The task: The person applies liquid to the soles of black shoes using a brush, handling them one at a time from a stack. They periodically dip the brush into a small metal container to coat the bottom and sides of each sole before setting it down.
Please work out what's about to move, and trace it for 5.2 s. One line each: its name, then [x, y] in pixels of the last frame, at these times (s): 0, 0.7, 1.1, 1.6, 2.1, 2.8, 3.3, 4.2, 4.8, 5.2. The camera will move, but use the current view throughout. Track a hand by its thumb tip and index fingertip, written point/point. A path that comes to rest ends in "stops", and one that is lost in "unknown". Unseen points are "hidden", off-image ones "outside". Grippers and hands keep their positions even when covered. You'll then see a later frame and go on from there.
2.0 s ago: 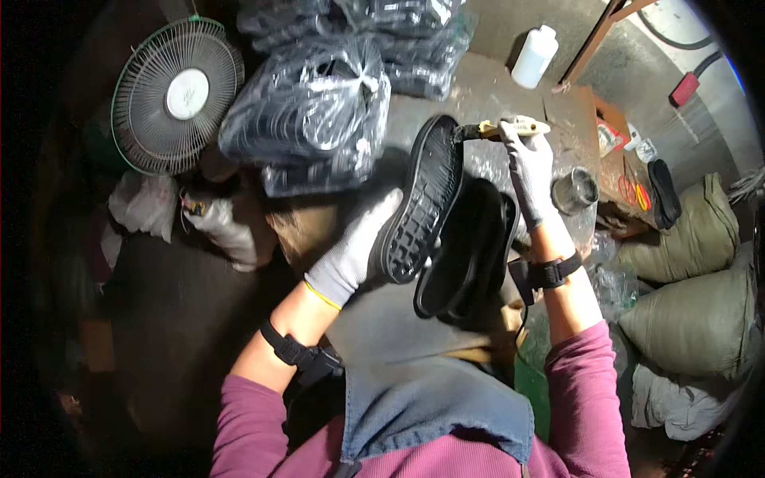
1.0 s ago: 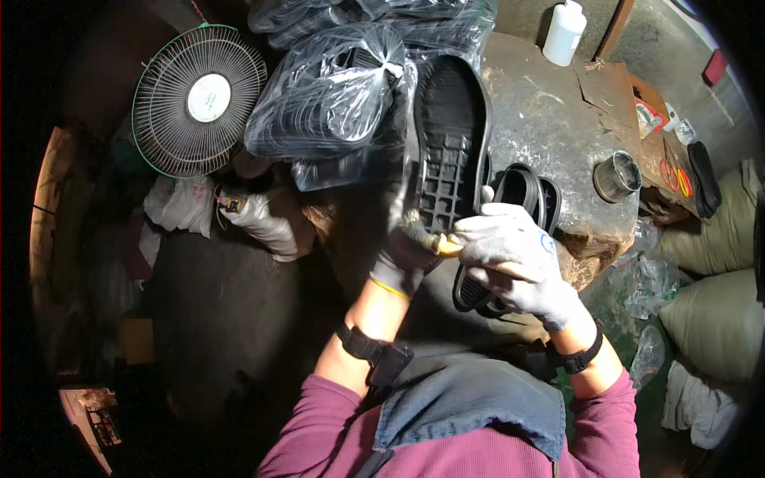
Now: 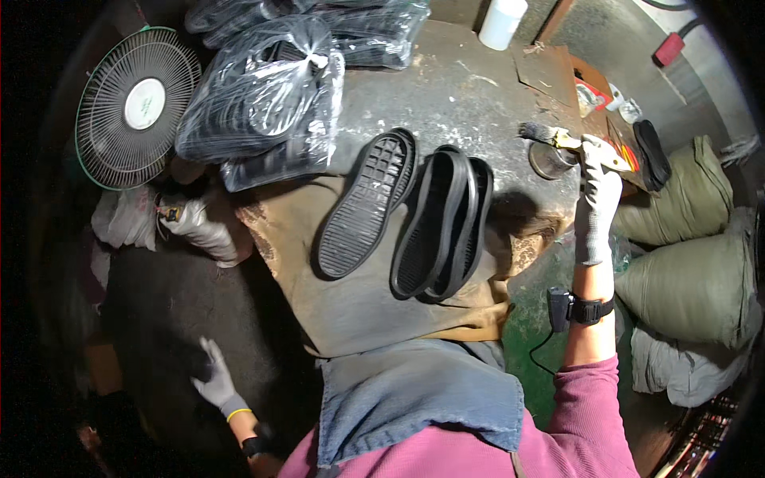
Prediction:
wooden-handled brush: [571, 142] [559, 151] [582, 152] [576, 133] [507, 144] [488, 211] [512, 179] [467, 160] [430, 202] [437, 262]
black shoe sole: [428, 223] [428, 232] [471, 154] [454, 154] [456, 199] [449, 176] [441, 208] [419, 201] [419, 185] [398, 139]
left hand: [189, 373]/[196, 345] [440, 225]/[464, 220] [420, 147]/[422, 128] [413, 152]/[473, 157] [417, 191]/[464, 199] [408, 172]/[437, 170] [403, 198]/[442, 210] [378, 197]/[427, 196] [386, 185]/[418, 173] [333, 162]/[391, 154]
right hand: [588, 150]/[583, 141] [560, 150]/[561, 150] [590, 154]/[591, 154] [579, 152]/[577, 143] [515, 147]/[513, 143] [485, 215]/[491, 207] [514, 184]/[511, 175] [465, 175]/[468, 169] [435, 220]/[434, 205] [449, 280]/[446, 271]

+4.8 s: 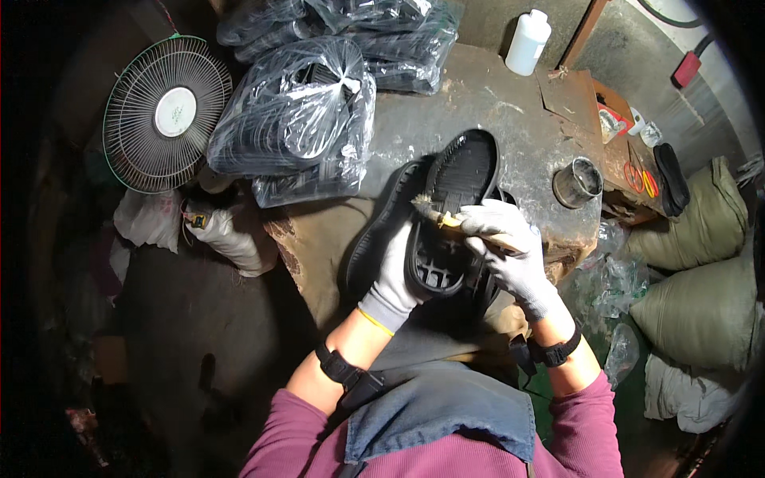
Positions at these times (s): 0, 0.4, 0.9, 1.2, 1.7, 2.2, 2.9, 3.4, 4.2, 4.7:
wooden-handled brush: [463, 227] [465, 285] [437, 256] [508, 181] [559, 157] [486, 206] [552, 220] [474, 237] [627, 180] [595, 184]
black shoe sole: [452, 209] [433, 164] [431, 174] [445, 204] [438, 211] [444, 220] [411, 184] [412, 174] hidden hidden
black shoe sole: [381, 227] [381, 227] [381, 227] [381, 227] [381, 227] [381, 227] [381, 227] [381, 227] [381, 227] [433, 235]
left hand: [420, 208]/[453, 198] [371, 182]/[427, 178] [384, 197]/[401, 184] [420, 220]/[436, 202] [413, 227]/[431, 211] [420, 231]/[436, 217] [375, 180]/[424, 172] [382, 193]/[409, 186] [222, 338]/[228, 322] [401, 227]/[429, 221]
right hand: [466, 244]/[466, 230] [476, 302]/[474, 294] [438, 264]/[440, 244] [504, 182]/[510, 175] [568, 147]/[565, 136] [483, 232]/[469, 159] [568, 217]/[572, 199] [471, 233]/[478, 223] [649, 192]/[641, 176] [594, 184]/[600, 182]

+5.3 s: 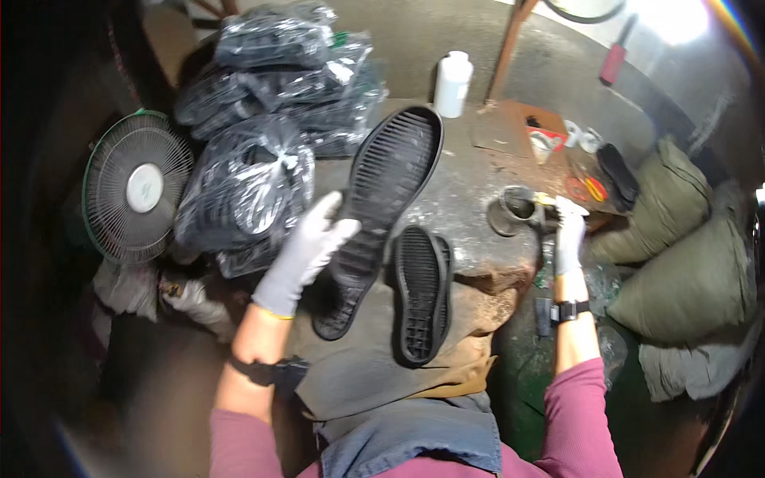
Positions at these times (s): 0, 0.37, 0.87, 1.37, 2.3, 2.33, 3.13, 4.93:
wooden-handled brush: [547, 201] [558, 190] [482, 187] [427, 294] [488, 224] [488, 223] [434, 242] [435, 234]
black shoe sole: [384, 195] [382, 213] [423, 264] [406, 246] [415, 272] [414, 276] [400, 277] [363, 282]
left hand: [351, 223]/[347, 202] [353, 221]/[412, 211] [383, 257]/[431, 264] [376, 244]/[419, 239] [387, 276]/[421, 279] [386, 276]/[422, 280] [374, 272]/[416, 274] [358, 285]/[369, 267]
right hand: [562, 201]/[559, 199] [566, 205]/[562, 196] [490, 189]/[486, 185] [431, 308]/[428, 296] [488, 227]/[493, 218] [487, 230]/[490, 221] [433, 250]/[435, 244] [431, 233]/[438, 225]

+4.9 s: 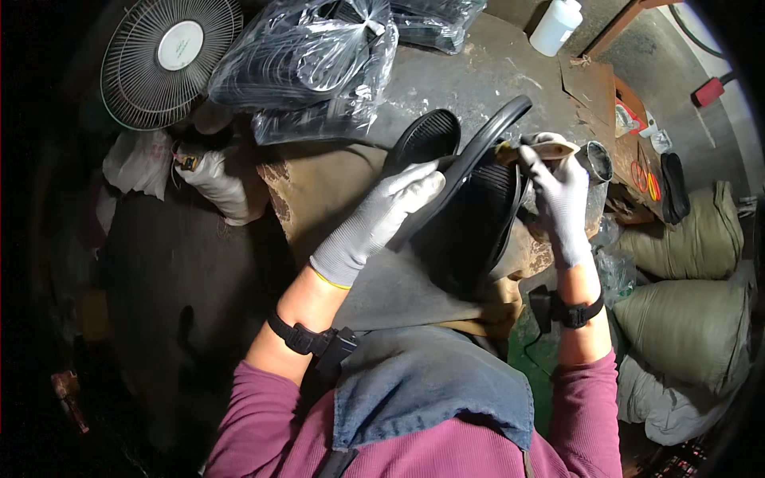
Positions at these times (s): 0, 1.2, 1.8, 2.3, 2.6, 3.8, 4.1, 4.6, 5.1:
wooden-handled brush: [526, 152] [599, 165] [624, 181] [598, 144] [581, 145] [574, 154] [572, 147] [559, 153] [528, 145]
black shoe sole: [478, 227] [473, 215] [465, 123] [512, 159] [503, 194] [495, 174] [484, 195] [481, 199] [481, 190]
left hand: [429, 179]/[440, 165] [461, 247]/[448, 220] [425, 139]/[435, 128] [480, 145]/[525, 165] [472, 174]/[509, 197] [472, 161]/[496, 182] [456, 183]/[482, 206] [450, 181]/[494, 199] [451, 173]/[497, 189]
right hand: [524, 149]/[530, 144] [603, 164]/[606, 163] [635, 185]/[632, 181] [600, 160]/[600, 149] [593, 151]/[590, 143] [573, 160]/[581, 157] [567, 153]/[572, 145] [556, 162]/[566, 158] [532, 154]/[530, 148]

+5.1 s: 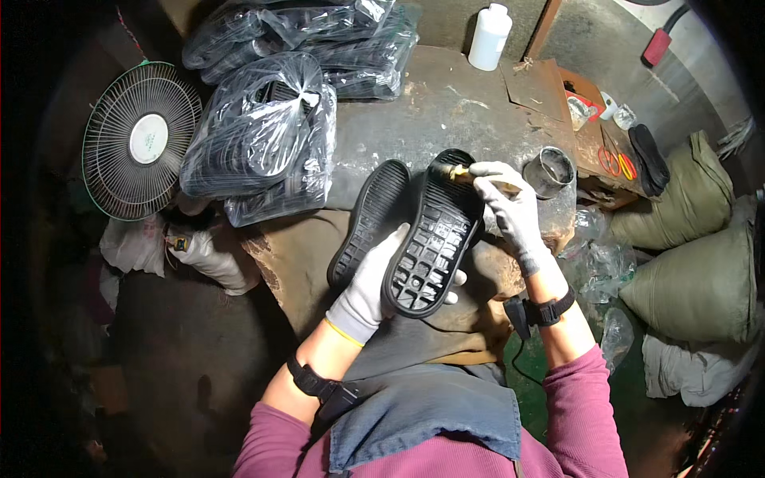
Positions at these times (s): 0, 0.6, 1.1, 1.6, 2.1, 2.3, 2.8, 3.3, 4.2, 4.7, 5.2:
wooden-handled brush: [472, 177] [424, 282] [416, 258] [473, 117] [394, 263] [391, 286] [408, 262] [452, 198] [574, 156] [523, 152] [552, 164]
black shoe sole: [435, 233] [395, 182] [395, 182] [406, 209] [382, 192] [357, 172] [381, 153] [394, 203] hidden hidden hidden
black shoe sole: [429, 254] [429, 254] [429, 254] [429, 254] [429, 254] [429, 254] [429, 254] [429, 254] [429, 254] [469, 283] [504, 266]
left hand: [403, 224]/[450, 229] [364, 193]/[417, 202] [364, 209]/[383, 193] [381, 215]/[418, 213] [356, 208]/[399, 199] [328, 196]/[389, 194] [325, 201]/[365, 187] [361, 226]/[380, 209] [236, 423]/[241, 415] [400, 273]/[431, 269] [445, 234]/[444, 232]
right hand: [477, 185]/[474, 180] [435, 303]/[432, 294] [414, 262]/[414, 253] [473, 119]/[481, 122] [395, 280]/[385, 260] [403, 308]/[389, 295] [411, 271]/[410, 259] [457, 206]/[462, 198] [585, 158]/[585, 152] [517, 155]/[517, 156] [528, 160]/[531, 154]

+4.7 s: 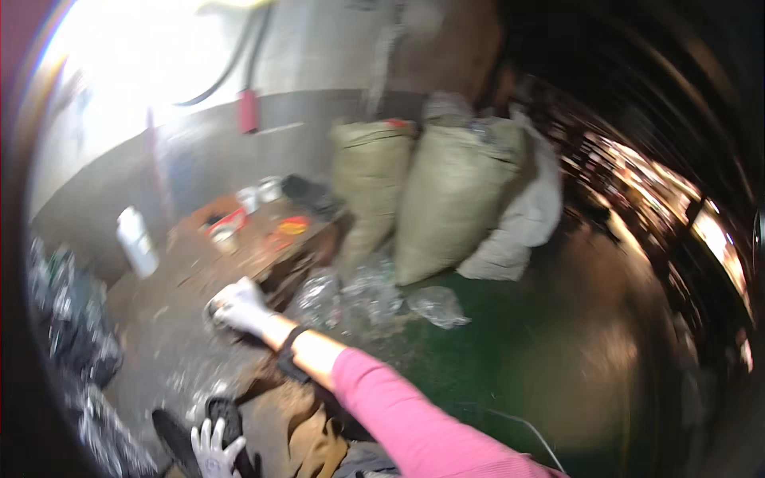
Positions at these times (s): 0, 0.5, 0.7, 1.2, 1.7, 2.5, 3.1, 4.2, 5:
wooden-handled brush: [224, 306] [250, 291] [251, 289] [249, 284] [264, 278] [204, 376] [231, 424] [199, 349] [195, 405]
black shoe sole: [231, 442] [230, 417] [228, 423] [150, 361] [169, 391] [188, 415] [174, 409] [199, 433] [180, 434]
left hand: [231, 459]/[240, 441] [219, 416]/[219, 413] [213, 406]/[222, 402] [135, 390]/[123, 375] [172, 405]/[198, 380] [192, 422]/[210, 403] [175, 416]/[196, 404] [203, 439]/[223, 421] [189, 433]/[198, 414]
right hand: [221, 312]/[223, 312] [232, 307]/[232, 299] [235, 302]/[237, 293] [252, 275]/[252, 281] [274, 279]/[265, 280] [206, 375]/[202, 370] [240, 429]/[232, 423] [204, 356]/[196, 348] [206, 412]/[198, 407]

